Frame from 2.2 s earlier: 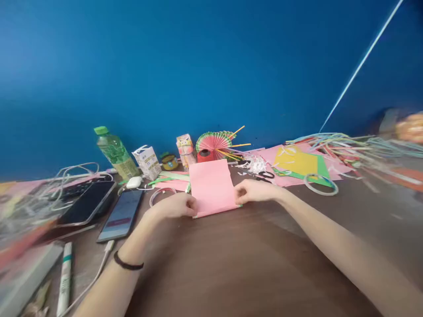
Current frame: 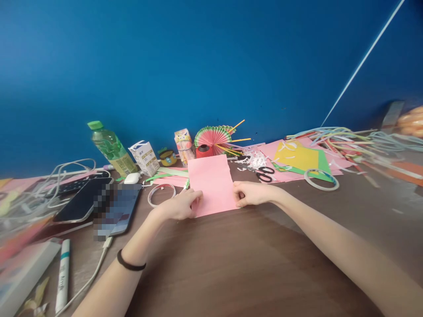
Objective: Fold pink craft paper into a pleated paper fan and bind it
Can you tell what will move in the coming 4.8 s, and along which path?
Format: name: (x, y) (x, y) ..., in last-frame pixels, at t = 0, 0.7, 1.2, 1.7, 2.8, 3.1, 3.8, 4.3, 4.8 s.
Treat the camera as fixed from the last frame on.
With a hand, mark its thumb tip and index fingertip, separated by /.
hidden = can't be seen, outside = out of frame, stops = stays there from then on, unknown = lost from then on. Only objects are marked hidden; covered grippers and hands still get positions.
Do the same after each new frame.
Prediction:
pink paper sheet with green edges: (211, 185) (212, 184) (212, 182) (211, 184) (210, 173) (216, 166) (229, 235) (228, 241) (227, 237)
left hand: (192, 216)/(199, 210) (198, 215)/(213, 217) (204, 214)/(214, 215) (195, 216)/(201, 218) (188, 183)/(190, 187) (177, 160)/(180, 161) (195, 193)/(193, 197) (196, 197)/(197, 199) (190, 195)/(196, 198)
right hand: (238, 206)/(240, 204) (243, 204)/(226, 208) (230, 206)/(223, 215) (243, 202)/(238, 211) (238, 179)/(237, 184) (249, 150)/(245, 152) (233, 184)/(233, 187) (235, 191)/(233, 193) (236, 187)/(232, 191)

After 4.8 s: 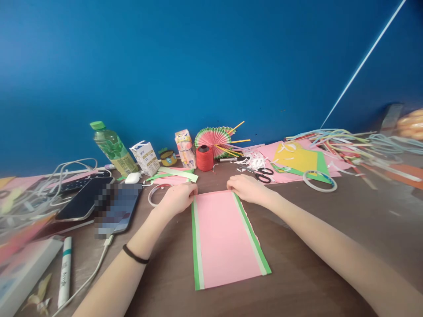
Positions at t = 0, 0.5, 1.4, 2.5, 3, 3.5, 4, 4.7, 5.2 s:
pink paper sheet with green edges: (225, 237) (225, 237) (225, 238) (225, 239) (225, 240) (226, 240) (229, 246) (217, 183) (212, 156)
left hand: (189, 195)/(195, 198) (190, 195)/(195, 199) (190, 197)/(195, 201) (201, 218)/(211, 196) (199, 212)/(203, 203) (197, 198)/(197, 202) (202, 202)/(203, 202) (190, 170)/(193, 170) (187, 175)/(190, 174)
right hand: (234, 188)/(231, 192) (233, 188)/(230, 192) (236, 190)/(230, 193) (230, 205)/(216, 193) (235, 204)/(229, 199) (233, 192)/(230, 196) (236, 195)/(230, 192) (242, 161)/(235, 164) (240, 163)/(234, 166)

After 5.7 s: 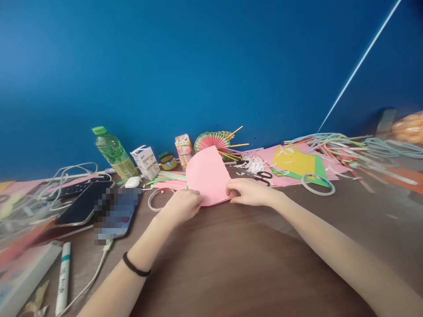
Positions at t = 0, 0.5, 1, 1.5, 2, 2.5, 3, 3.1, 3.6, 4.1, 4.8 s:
pink paper sheet with green edges: (209, 177) (207, 178) (209, 180) (210, 181) (210, 180) (211, 185) stops
left hand: (196, 203)/(195, 208) (193, 206)/(194, 210) (197, 209)/(202, 210) (199, 205)/(200, 208) (199, 204)/(200, 207) (202, 211)/(206, 213) (205, 213)/(206, 216) (204, 213)/(206, 215) (200, 213)/(200, 215) (201, 214)/(197, 215) (201, 215)/(197, 214)
right hand: (235, 200)/(231, 197) (226, 201)/(217, 203) (225, 205)/(217, 208) (224, 201)/(226, 202) (224, 202)/(228, 203) (229, 208)/(225, 209) (226, 209)/(225, 211) stops

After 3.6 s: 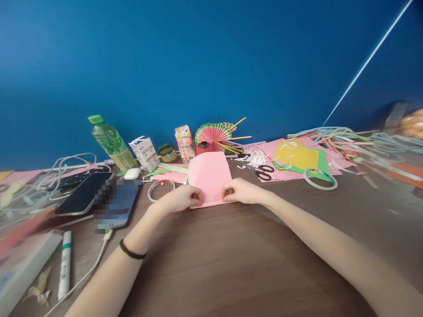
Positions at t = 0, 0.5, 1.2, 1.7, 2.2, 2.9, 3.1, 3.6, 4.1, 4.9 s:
left hand: (199, 204)/(199, 207) (200, 206)/(195, 207) (200, 207)/(195, 206) (200, 207)/(195, 206) (199, 207)/(194, 206) (199, 207)/(194, 206) (199, 207)/(194, 205) (196, 203)/(207, 205) (205, 207)/(208, 206) (214, 200)/(209, 203)
right hand: (226, 201)/(225, 202) (225, 201)/(225, 201) (225, 201)/(225, 201) (230, 199)/(228, 200) (233, 198)/(229, 201) (231, 199)/(231, 197) (231, 200)/(239, 194) (231, 200)/(233, 195) (234, 197)/(220, 202) (219, 197)/(215, 200)

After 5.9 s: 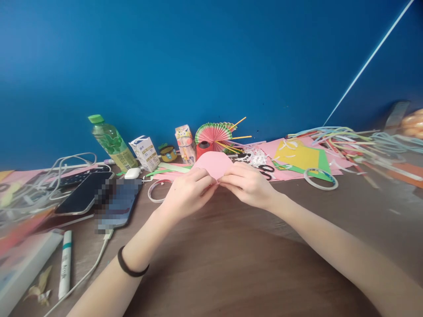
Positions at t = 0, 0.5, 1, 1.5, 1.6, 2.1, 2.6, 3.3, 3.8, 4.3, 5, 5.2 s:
pink paper sheet with green edges: (213, 167) (217, 178) (219, 183) (219, 183) (219, 184) (219, 190) (221, 195) (227, 196) (218, 191) (218, 180) (223, 228) (222, 230)
left hand: (215, 185)/(214, 187) (216, 185)/(214, 187) (210, 180)/(209, 185) (203, 178)/(207, 178) (202, 178)/(206, 180) (209, 187)/(210, 196) (210, 192)/(214, 199) (203, 185)/(208, 191) (196, 180)/(198, 185) (193, 168)/(193, 174) (195, 192)/(196, 195) (193, 192)/(195, 195)
right hand: (223, 183)/(217, 184) (224, 182)/(220, 186) (228, 175)/(227, 183) (231, 173)/(231, 181) (231, 173)/(230, 180) (220, 188)/(222, 190) (223, 191)/(221, 197) (230, 185)/(227, 191) (243, 181)/(235, 184) (242, 161)/(236, 163) (230, 186)/(228, 188) (232, 187)/(228, 190)

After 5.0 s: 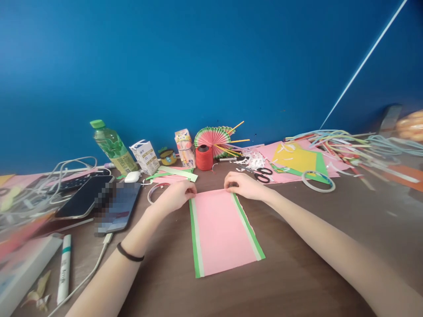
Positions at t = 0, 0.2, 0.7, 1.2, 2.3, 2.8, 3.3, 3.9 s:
pink paper sheet with green edges: (222, 231) (221, 232) (220, 233) (220, 231) (217, 218) stops
left hand: (194, 195)/(195, 198) (192, 195)/(195, 198) (190, 196)/(194, 200) (187, 196)/(193, 198) (188, 190)/(195, 189) (187, 189)/(193, 189) (188, 190)/(192, 192) (187, 191)/(192, 195)

